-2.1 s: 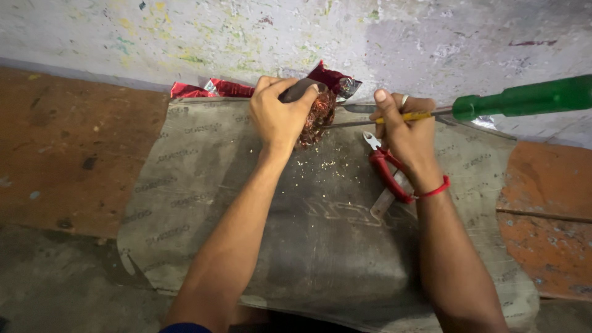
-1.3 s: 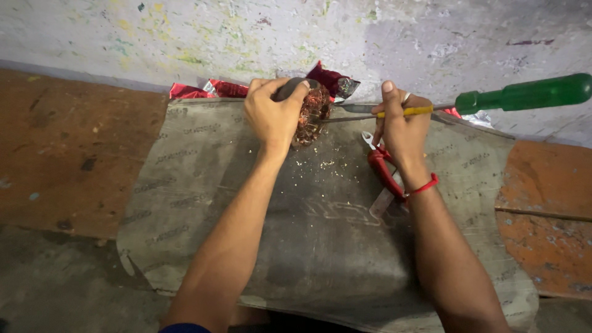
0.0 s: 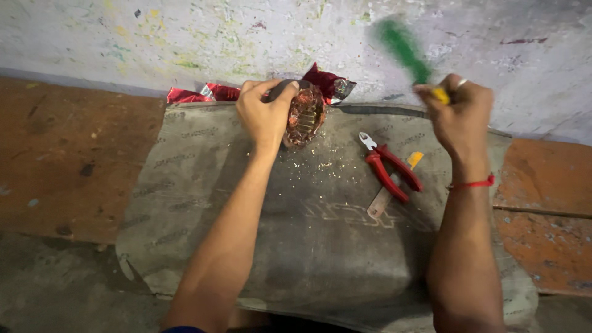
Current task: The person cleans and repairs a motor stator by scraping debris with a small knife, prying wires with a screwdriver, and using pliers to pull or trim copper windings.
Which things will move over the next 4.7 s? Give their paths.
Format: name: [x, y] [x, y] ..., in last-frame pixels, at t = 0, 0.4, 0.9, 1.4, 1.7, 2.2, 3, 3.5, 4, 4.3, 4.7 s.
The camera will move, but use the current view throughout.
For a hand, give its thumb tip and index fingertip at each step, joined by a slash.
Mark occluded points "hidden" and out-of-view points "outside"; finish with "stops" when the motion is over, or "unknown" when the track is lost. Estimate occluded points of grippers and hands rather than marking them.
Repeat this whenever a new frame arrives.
motor stator with copper windings: [300, 112] [299, 112] [300, 113] [313, 115] [315, 113] stops
long green-handled screwdriver: [438, 93] [393, 132] stops
red-handled cutting pliers: [386, 165] [386, 165] [378, 163] [351, 157] stops
flat metal knife blade: [384, 195] [384, 195] [384, 195] [384, 195] [384, 195] [384, 195] [384, 194] [383, 196] [380, 192] [414, 186] [364, 108]
left hand: [293, 85]/[279, 80] [292, 84]/[277, 80] [295, 85]/[281, 81] [326, 90]/[313, 80] [329, 88]/[314, 77] [330, 92]/[317, 80] [328, 90]/[316, 79] [329, 88]/[316, 81] [328, 88]/[316, 80] [328, 89]/[316, 81] [325, 85]/[312, 78]
right hand: [419, 83]/[437, 110] [392, 137]/[398, 130] [370, 172]/[367, 157] [347, 169]/[341, 157] [400, 156]/[410, 154] [389, 165]/[399, 141] [405, 163]/[412, 133] [387, 187]/[388, 156] [389, 179]/[392, 140] [420, 151]/[407, 134] [407, 99]/[406, 94]

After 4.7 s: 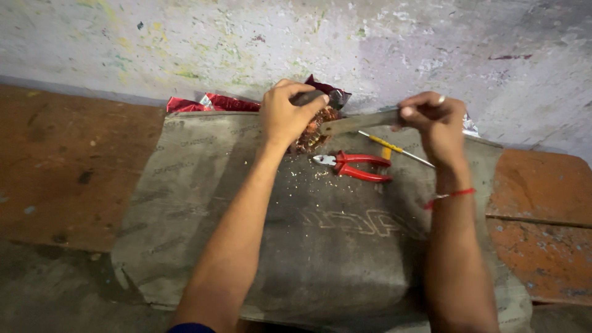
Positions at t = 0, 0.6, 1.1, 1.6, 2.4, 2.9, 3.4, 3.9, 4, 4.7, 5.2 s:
flat metal knife blade: [364, 121] [333, 128] [323, 139] [324, 138] [328, 138] [333, 140] [335, 139] [331, 145] [335, 139] [365, 137] [331, 143]
left hand: [325, 99]/[312, 91] [300, 87]/[292, 84] [321, 98]/[310, 90] [312, 94]/[303, 88] stops
right hand: [404, 112]/[403, 107] [343, 126]/[339, 124] [334, 141]/[332, 135] [322, 147]/[319, 136] [327, 147]/[317, 132] [346, 139]/[333, 130] [351, 141]/[340, 134] [324, 155]/[330, 136] [330, 149]/[334, 131] [362, 110]/[359, 110] [336, 153]/[329, 132]

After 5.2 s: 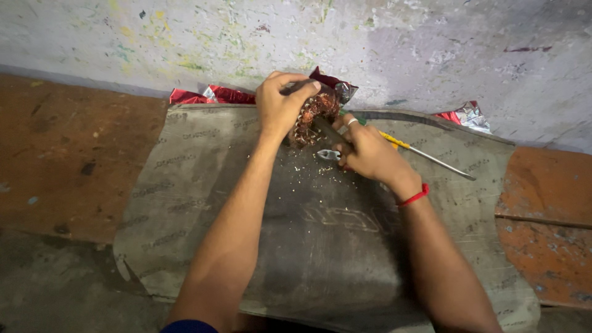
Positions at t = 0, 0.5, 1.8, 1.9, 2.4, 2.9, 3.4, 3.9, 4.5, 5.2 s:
left hand: [315, 85]/[307, 79] [319, 88]/[309, 80] [326, 93]/[316, 84] stops
right hand: [342, 148]/[335, 126] [346, 149]/[336, 139] [340, 143]/[340, 145] [340, 138]/[342, 141] [336, 140]/[341, 142] [334, 140]/[340, 143] [336, 154]/[338, 139] [349, 140]/[348, 129] [330, 142]/[327, 136] [331, 143]/[327, 134]

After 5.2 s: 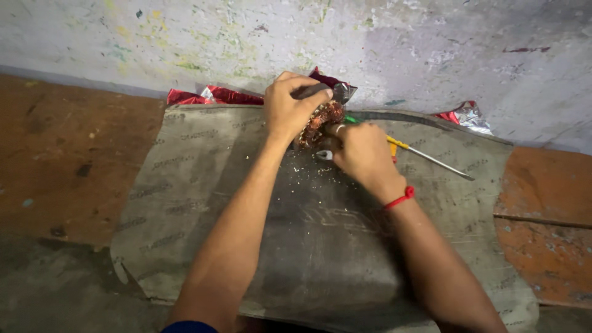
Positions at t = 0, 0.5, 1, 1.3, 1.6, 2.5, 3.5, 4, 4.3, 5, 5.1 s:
left hand: [327, 93]/[317, 84] [325, 91]/[315, 83] [324, 89]/[314, 83] stops

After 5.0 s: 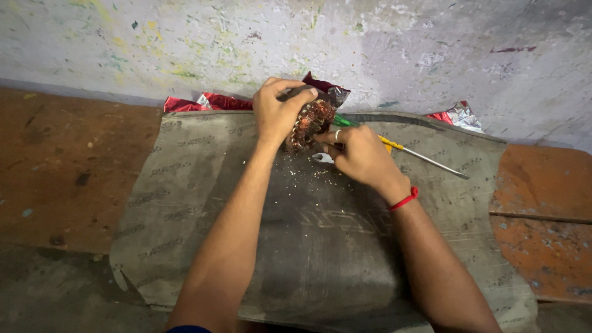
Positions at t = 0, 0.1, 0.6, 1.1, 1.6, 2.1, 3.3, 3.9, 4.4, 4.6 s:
motor stator with copper windings: [308, 119] [307, 118] [307, 119] [298, 110] [307, 106] [310, 110] stops
flat metal knife blade: [327, 142] [326, 142] [325, 142] [334, 129] [373, 81] [332, 105] [328, 99] [330, 111] [324, 99] [324, 107]
left hand: [312, 92]/[303, 86] [312, 92]/[303, 86] [312, 92]/[304, 86] [289, 87]/[277, 83] [313, 97]/[293, 75] [315, 100]/[312, 82] [319, 102]/[314, 83] [319, 104]/[315, 87] [317, 104]/[312, 85] [316, 102]/[310, 83]
right hand: [328, 149]/[317, 138] [328, 149]/[316, 138] [326, 149]/[315, 137] [341, 141]/[329, 119] [373, 104]/[382, 81] [332, 126]/[342, 96] [329, 119]/[332, 97] [331, 126]/[334, 105] [327, 111]/[329, 92] [329, 119]/[329, 101]

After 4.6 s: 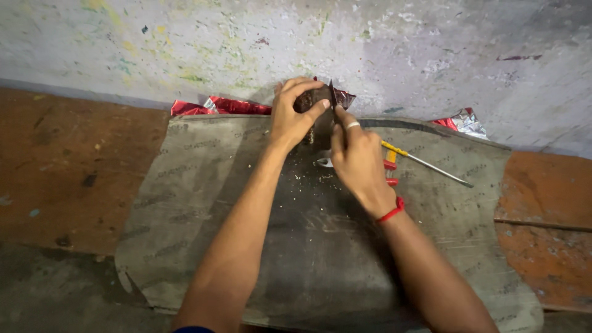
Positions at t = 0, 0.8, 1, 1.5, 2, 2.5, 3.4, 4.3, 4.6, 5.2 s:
flat metal knife blade: [335, 111] [338, 110] [336, 97] [337, 107] [338, 96] [338, 106] [339, 95] [340, 103] [340, 97] [336, 95]
right hand: [339, 123]/[339, 105] [343, 123]/[343, 106] [339, 111]/[340, 95] [342, 120]/[342, 103] [341, 108]/[341, 94] [344, 119]/[345, 102] [343, 104]/[343, 93] [342, 112]/[342, 98] [343, 108]/[342, 94] [341, 114]/[342, 98]

